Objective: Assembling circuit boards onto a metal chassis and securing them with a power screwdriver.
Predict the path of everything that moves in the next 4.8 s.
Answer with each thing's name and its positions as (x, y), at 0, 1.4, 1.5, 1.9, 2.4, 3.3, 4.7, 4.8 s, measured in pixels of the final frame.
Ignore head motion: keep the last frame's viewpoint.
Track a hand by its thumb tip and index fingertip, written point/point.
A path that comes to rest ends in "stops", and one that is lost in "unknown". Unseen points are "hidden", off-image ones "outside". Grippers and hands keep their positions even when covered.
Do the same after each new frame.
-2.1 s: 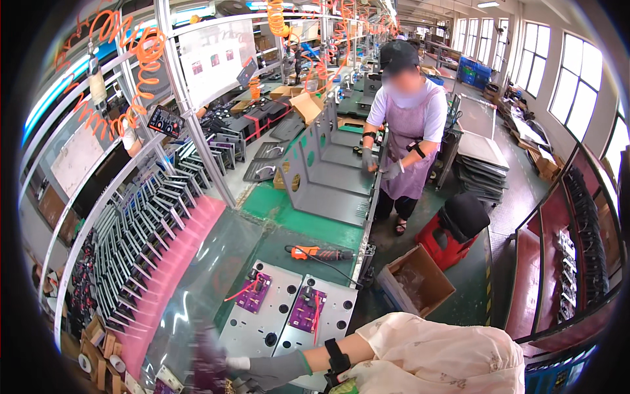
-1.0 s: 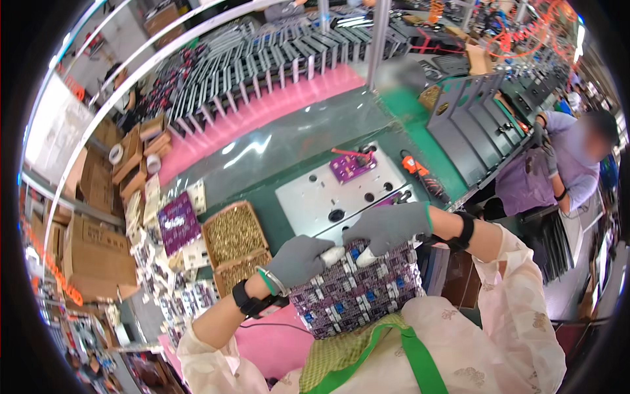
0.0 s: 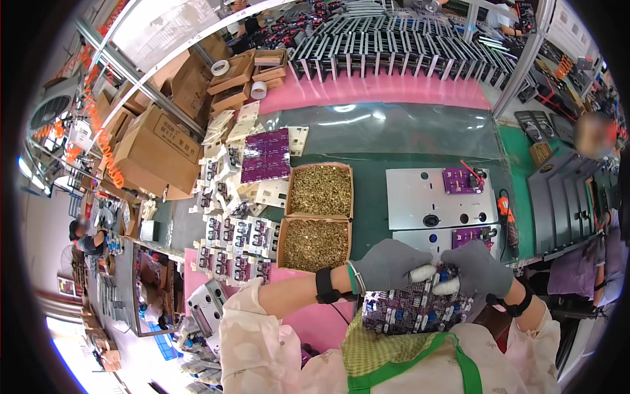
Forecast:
large purple circuit board panel section: (390, 305) (273, 165) (271, 165) (288, 167) stops
two-board purple circuit panel strip: (441, 291) (511, 215) (509, 221) (500, 225) (458, 276) (435, 304) (297, 162) (297, 160)
left hand: (424, 270)/(426, 262) (250, 184)/(255, 184) (258, 190)/(257, 189) (252, 176)/(248, 182) (426, 275)/(419, 260) (411, 298)/(408, 285) (303, 175)/(298, 175) (316, 179)/(312, 176)
right hand: (437, 292)/(441, 264) (548, 213)/(530, 212) (542, 221)/(524, 218) (532, 231)/(528, 225) (450, 244)/(456, 232) (417, 297)/(418, 280) (481, 227)/(477, 221) (477, 226)/(473, 221)

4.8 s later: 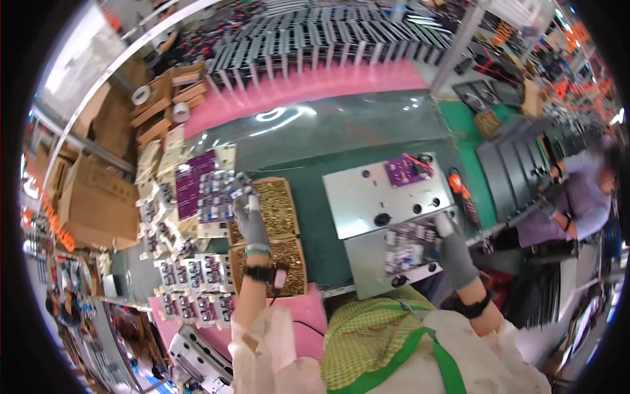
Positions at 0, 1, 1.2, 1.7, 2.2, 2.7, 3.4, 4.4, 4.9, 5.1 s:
small purple circuit board: hidden (404, 283) (406, 293) (401, 294) (392, 287) (369, 280) (391, 280) (374, 249) (365, 202) (366, 198)
small purple circuit board: hidden (366, 279) (368, 288) (370, 289) (365, 279) (352, 270) (370, 279) (354, 240) (340, 235) (345, 244)
two-board purple circuit panel strip: (227, 188) (241, 191) stops
left hand: (252, 203)/(248, 199) (375, 271)/(376, 263) (382, 284)/(385, 275) (378, 282)/(381, 270) (355, 274)/(361, 258) (330, 264)/(336, 249) (355, 261)/(364, 251) (362, 235)/(364, 234) (325, 223)/(345, 222) (315, 223)/(353, 232)
right hand: (435, 221)/(429, 215) (410, 262)/(392, 260) (412, 281)/(396, 277) (410, 267)/(389, 276) (415, 266)/(389, 272) (415, 262)/(387, 262) (408, 254)/(385, 258) (394, 249)/(380, 238) (373, 213)/(373, 202) (376, 220)/(370, 206)

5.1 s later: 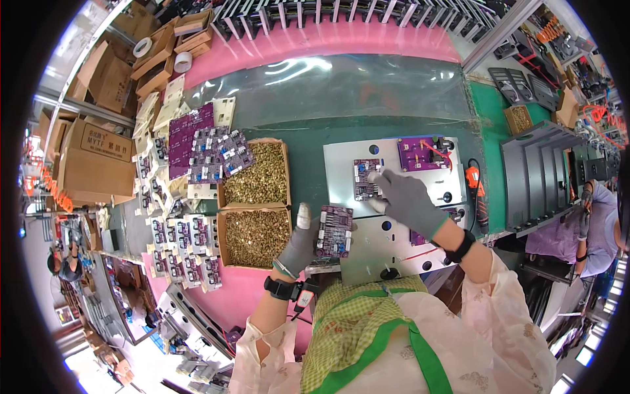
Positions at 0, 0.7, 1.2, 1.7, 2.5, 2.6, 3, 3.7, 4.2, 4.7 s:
orange and black power screwdriver: (477, 193) (477, 193) (477, 193) (477, 193) (476, 196) (469, 192) (466, 189) (521, 364) (488, 371) (490, 321)
small purple circuit board: (335, 231) (379, 249) (380, 254) stops
left hand: (303, 206)/(347, 216) (257, 238)/(242, 223) (237, 242)/(239, 237) (232, 241)/(236, 235) (308, 249)/(311, 242) (316, 249)/(318, 242) (349, 258)/(348, 251) (407, 300)/(413, 301) (384, 306)/(397, 314) (368, 256)/(362, 262)
right hand: (375, 208)/(371, 190) (385, 262)/(390, 256) (385, 268)/(390, 260) (383, 268)/(387, 257) (479, 218)/(489, 210) (475, 213)/(485, 200) (468, 206)/(482, 188) (512, 387)/(562, 346) outside/(490, 385) (490, 338)/(473, 323)

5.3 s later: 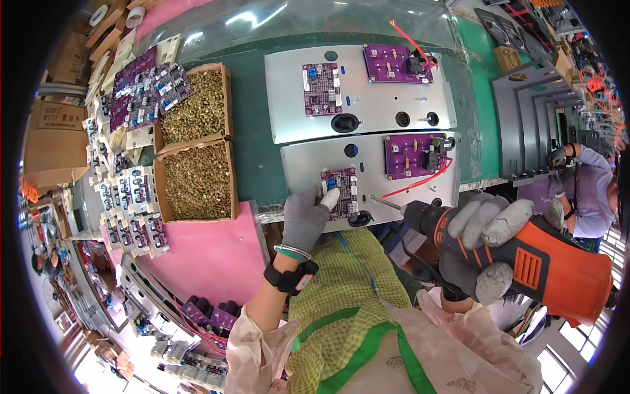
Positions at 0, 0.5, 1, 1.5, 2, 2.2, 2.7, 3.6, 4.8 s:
orange and black power screwdriver: (512, 251) (486, 236) (455, 226) (442, 238) (461, 280) (453, 290) (418, 316) (385, 329) (352, 328)
left hand: (337, 191)/(327, 197) (342, 188)/(331, 197) (343, 189)/(325, 202) (342, 188)/(326, 198) (278, 198)/(295, 189) (290, 208)/(303, 205) (319, 225)/(333, 226) (322, 232)/(337, 247) (288, 239)/(298, 229)
right hand: (505, 278)/(497, 229) (457, 257)/(468, 198) (421, 239)/(497, 167) (457, 239)/(472, 201) (486, 330)/(500, 269) (478, 343)/(493, 286) (442, 358)/(470, 310) (421, 358)/(422, 329) (375, 330)/(365, 295)

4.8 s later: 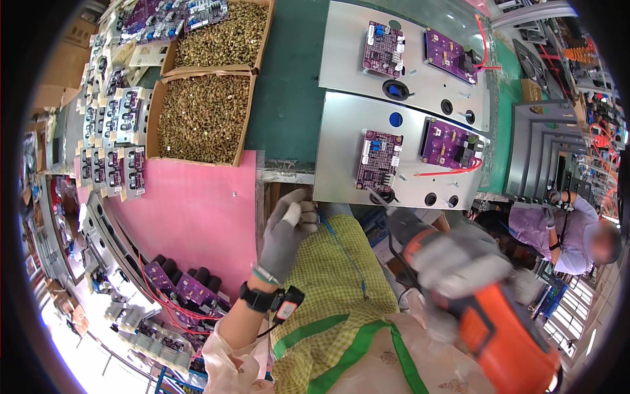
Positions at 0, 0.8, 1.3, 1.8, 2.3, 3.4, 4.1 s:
orange and black power screwdriver: (472, 300) (505, 317) (498, 317) (493, 274) (473, 286) (503, 305) (514, 296)
left hand: (299, 203)/(310, 194) (374, 206)/(384, 212) (372, 207)/(383, 226) (348, 198)/(359, 208) (348, 193)/(358, 200) (385, 230)/(393, 228) (391, 229)/(397, 222)
right hand: (426, 318)/(460, 264) (503, 352)/(557, 305) (496, 350)/(552, 306) (458, 281)/(509, 236) (437, 302)/(508, 248) (519, 336)/(531, 311) (504, 336)/(537, 313)

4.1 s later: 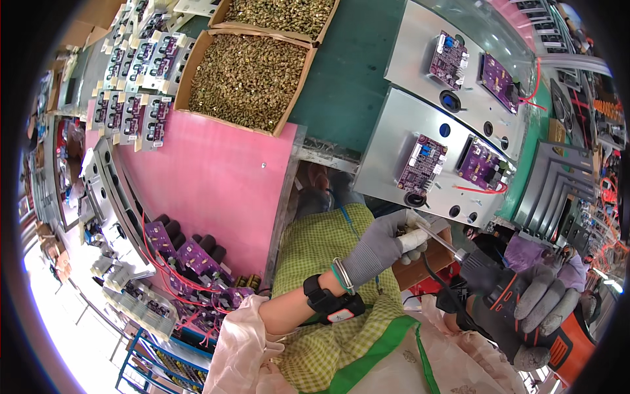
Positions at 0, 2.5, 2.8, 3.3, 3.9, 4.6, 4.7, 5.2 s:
orange and black power screwdriver: (527, 311) (585, 239) (600, 273) (620, 230) hidden hidden hidden (590, 78)
small purple circuit board: (449, 60) (449, 60) (449, 60) (449, 60) (449, 60) (449, 60) (449, 60) (435, 68)
left hand: (422, 232)/(428, 226) (355, 139)/(365, 143) (449, 133)/(456, 139) (463, 104)/(467, 133) (482, 78)/(485, 107) (481, 76)/(478, 103) (460, 51)/(446, 66) (440, 62)/(418, 68)
right hand: (515, 344)/(541, 329) (569, 286)/(602, 216) (591, 323)/(606, 285) unknown

